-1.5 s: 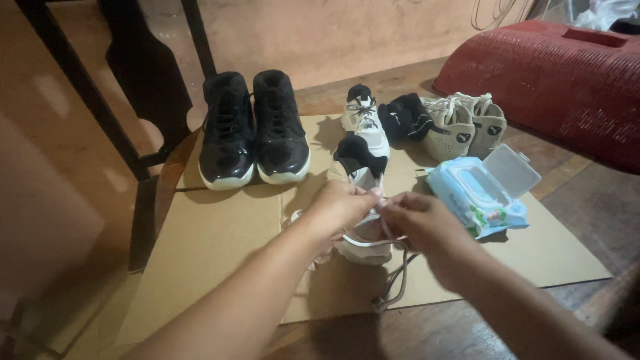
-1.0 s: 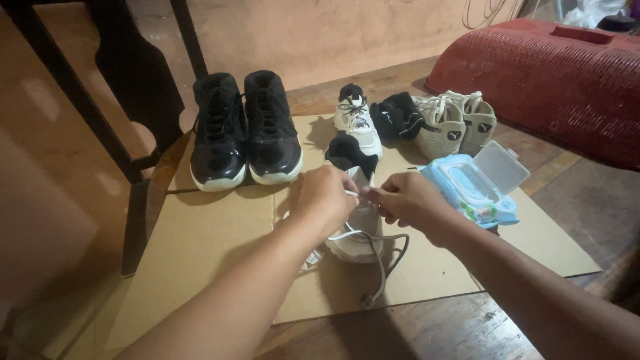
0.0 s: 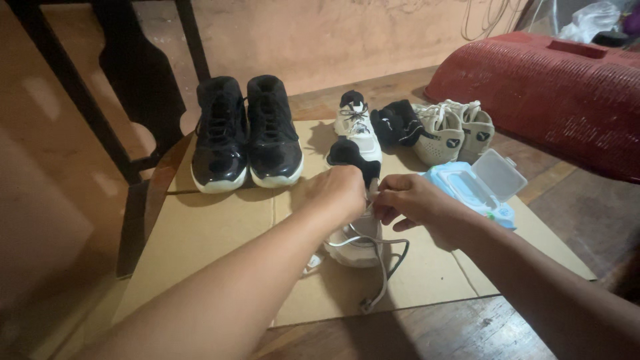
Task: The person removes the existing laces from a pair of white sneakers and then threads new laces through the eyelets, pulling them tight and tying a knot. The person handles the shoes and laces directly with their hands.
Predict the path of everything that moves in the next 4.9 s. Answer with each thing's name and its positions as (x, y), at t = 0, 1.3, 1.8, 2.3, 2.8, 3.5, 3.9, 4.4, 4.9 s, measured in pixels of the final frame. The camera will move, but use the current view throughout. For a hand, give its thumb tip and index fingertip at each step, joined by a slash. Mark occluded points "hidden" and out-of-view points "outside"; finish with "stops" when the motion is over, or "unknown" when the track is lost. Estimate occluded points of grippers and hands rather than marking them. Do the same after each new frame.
white sneaker with black collar: (354, 205) (355, 202) (353, 200) (353, 201) (351, 207) (354, 199) (358, 199) (359, 197) (360, 190)
black and white shoelace: (378, 241) (381, 242) (383, 236) (385, 194) (371, 205) (378, 194) (383, 198) (384, 209) (378, 207)
left hand: (355, 199)/(352, 198) (366, 203)/(361, 203) (364, 198)/(360, 199) (367, 194)/(360, 194) (352, 202)/(357, 192) (365, 170)/(368, 159) (373, 161)/(360, 141) (364, 238)/(340, 216) (382, 215)/(364, 228)
right hand: (377, 195)/(376, 206) (376, 195)/(374, 206) (398, 192)/(397, 197) (515, 99)/(506, 98) (379, 206)/(385, 209) (392, 186)/(389, 192) (388, 193)/(391, 200) (393, 189)/(391, 197) (392, 185)/(390, 194)

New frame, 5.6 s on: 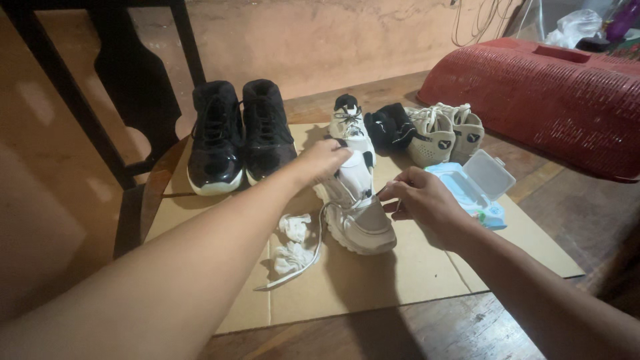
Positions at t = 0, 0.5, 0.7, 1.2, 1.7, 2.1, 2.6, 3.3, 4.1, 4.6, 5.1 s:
black and white shoelace: (372, 199) (379, 197) (379, 194) (374, 195) (374, 195) (371, 196) (365, 197) (355, 197) (351, 186) (350, 188) (348, 193)
left hand: (354, 151)/(349, 158) (361, 164)/(334, 153) (365, 203)/(339, 193) (343, 228)/(343, 215) (367, 214)/(355, 214) (364, 200)/(360, 204) (355, 198)/(354, 202) (349, 204)/(347, 201) (334, 175)/(337, 169) (327, 200)/(329, 193) (322, 202)/(323, 197)
right hand: (390, 182)/(387, 187) (406, 183)/(404, 187) (399, 188)/(409, 176) (358, 248)/(357, 242) (380, 198)/(380, 191) (380, 199)/(372, 189) (370, 205)/(373, 193) (368, 206)/(364, 195) (350, 221)/(346, 213) (417, 150)/(414, 162) (375, 210)/(365, 205)

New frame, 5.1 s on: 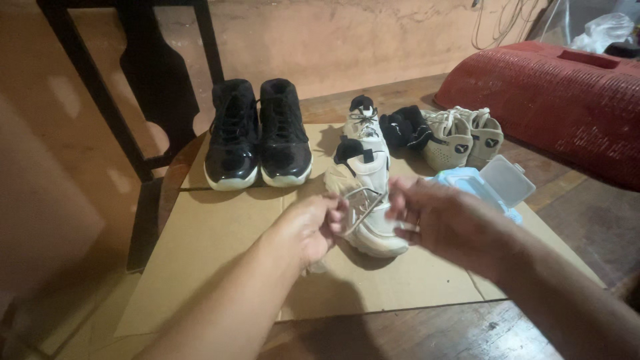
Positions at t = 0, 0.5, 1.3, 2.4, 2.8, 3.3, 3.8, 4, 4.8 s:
black and white shoelace: (364, 195) (364, 189) (391, 197) (391, 197) (387, 196) (390, 198) (389, 199) (385, 198) (367, 193)
left hand: (338, 202)/(339, 197) (369, 209)/(367, 206) (350, 201)/(366, 186) (342, 196)/(357, 184) (338, 195)/(352, 179) (345, 200)/(351, 174) (356, 201)/(353, 204) (331, 189)/(336, 201) (349, 205)/(339, 208)
right hand: (393, 213)/(383, 207) (374, 195)/(365, 213) (384, 180)/(384, 183) (373, 198)/(370, 199) (375, 198)/(368, 199) (372, 201)/(368, 202) (372, 188)/(367, 188) (371, 178)/(366, 186) (373, 192)/(369, 193)

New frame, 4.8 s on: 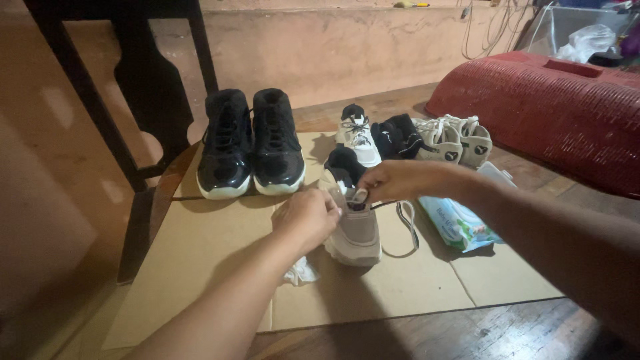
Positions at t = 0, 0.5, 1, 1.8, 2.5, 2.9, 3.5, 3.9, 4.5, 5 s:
black and white shoelace: (360, 201) (326, 208) (343, 209) (362, 208) (373, 210) (375, 206) (400, 177) (391, 195) (378, 209) (356, 204)
left hand: (341, 213)/(332, 216) (273, 187)/(272, 193) (339, 211)/(327, 208) (334, 206)/(325, 211) (365, 217)/(360, 204) (362, 223)/(353, 203) (365, 224)/(355, 210) (363, 221)/(357, 210) (355, 218)/(349, 203) (331, 208)/(338, 212)
right hand: (366, 200)/(362, 201) (357, 215)/(357, 200) (358, 210)/(352, 199) (381, 192)/(377, 183) (378, 212)/(378, 213) (387, 207)/(383, 206) (511, 53)/(492, 44) (497, 50)/(484, 44) (393, 190)/(383, 181) (357, 194)/(354, 190)

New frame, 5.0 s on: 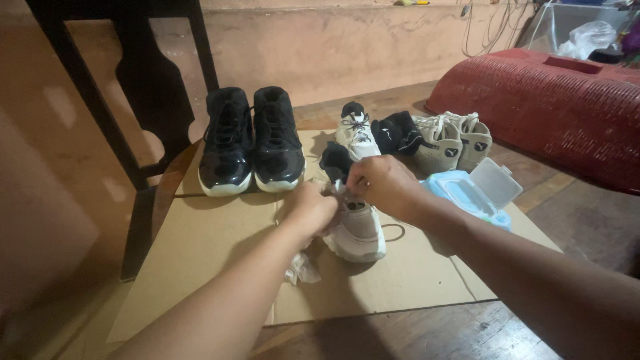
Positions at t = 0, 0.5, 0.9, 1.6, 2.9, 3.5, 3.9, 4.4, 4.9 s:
white sneaker with black collar: (352, 207) (352, 206) (348, 207) (339, 206) stops
black and white shoelace: (355, 200) (346, 201) (327, 201) (304, 183) (319, 204) (314, 209) (316, 197) (329, 209) (329, 196)
left hand: (330, 205)/(337, 208) (326, 207)/(338, 204) (319, 186)/(320, 199) (236, 142)/(246, 149) (308, 198)/(315, 203) (307, 187)/(316, 191) (278, 172)/(281, 172) (325, 221)/(320, 214) (320, 121)/(323, 133)
right hand: (356, 190)/(353, 186) (349, 193)/(345, 190) (347, 209)/(340, 181) (346, 214)/(339, 198) (350, 211)/(344, 202) (350, 220)/(334, 208) (347, 231)/(332, 212) (351, 220)/(348, 206) (351, 213)/(353, 214)

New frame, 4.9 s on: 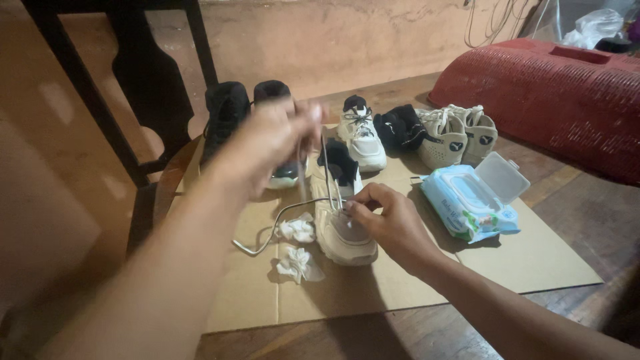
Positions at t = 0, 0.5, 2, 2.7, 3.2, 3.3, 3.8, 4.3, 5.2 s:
black and white shoelace: (329, 192) (328, 199) (357, 198) (356, 202) (356, 201) (356, 200) (379, 183) (364, 191) (382, 187)
left hand: (319, 115)/(323, 127) (357, 103)/(362, 101) (344, 195)/(350, 188) (346, 197)/(346, 194) (356, 192)/(351, 190) (357, 191)/(352, 190) (364, 220)/(352, 205) (356, 226)/(353, 197) (358, 224)/(352, 202)
right hand: (351, 209)/(353, 209) (352, 197)/(357, 203) (369, 195)/(367, 200) (366, 196)/(367, 202) (365, 197)/(365, 201) (372, 193)/(369, 196) (446, 152)/(439, 141) (396, 189)/(387, 190) (414, 165)/(416, 177)

